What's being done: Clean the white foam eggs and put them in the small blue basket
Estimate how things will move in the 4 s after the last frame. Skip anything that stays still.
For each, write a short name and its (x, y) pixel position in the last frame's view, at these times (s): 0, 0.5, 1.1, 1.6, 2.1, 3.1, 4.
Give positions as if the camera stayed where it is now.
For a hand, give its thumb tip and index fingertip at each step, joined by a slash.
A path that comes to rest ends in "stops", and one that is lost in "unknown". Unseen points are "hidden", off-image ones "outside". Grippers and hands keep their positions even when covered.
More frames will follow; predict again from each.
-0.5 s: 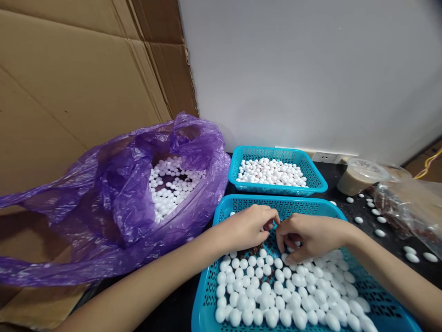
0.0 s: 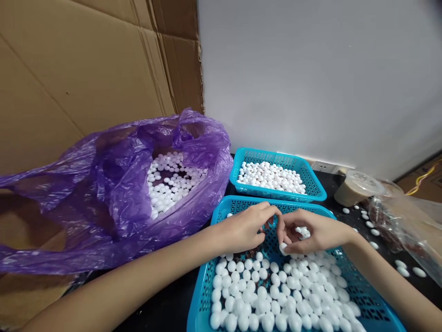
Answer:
white foam egg: (283, 248) (291, 203) (286, 205) (284, 206) (284, 192) (281, 196) (280, 197)
left hand: (259, 232)/(282, 224) (270, 216)/(290, 207) (276, 208)/(281, 207) (273, 208)/(279, 208) (259, 231)/(265, 235) (258, 237)/(262, 242) (263, 241)/(261, 242)
right hand: (286, 253)/(284, 246) (292, 205)/(291, 203) (287, 209)/(285, 204) (287, 211)/(284, 205) (287, 193)/(285, 192) (284, 199)/(283, 197) (283, 199)/(282, 199)

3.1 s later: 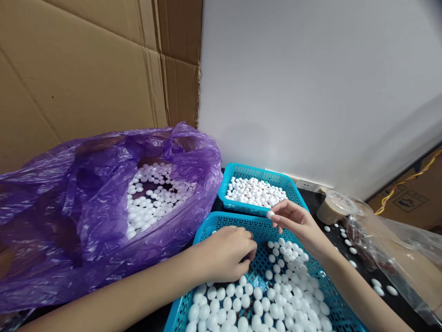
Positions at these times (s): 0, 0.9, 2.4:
white foam egg: (270, 215) (269, 216) (277, 226)
left hand: (246, 259)/(250, 265) (251, 264)/(249, 265) (267, 231)/(267, 234)
right hand: (273, 218)/(272, 216) (272, 219)/(271, 218) (279, 227)/(276, 223)

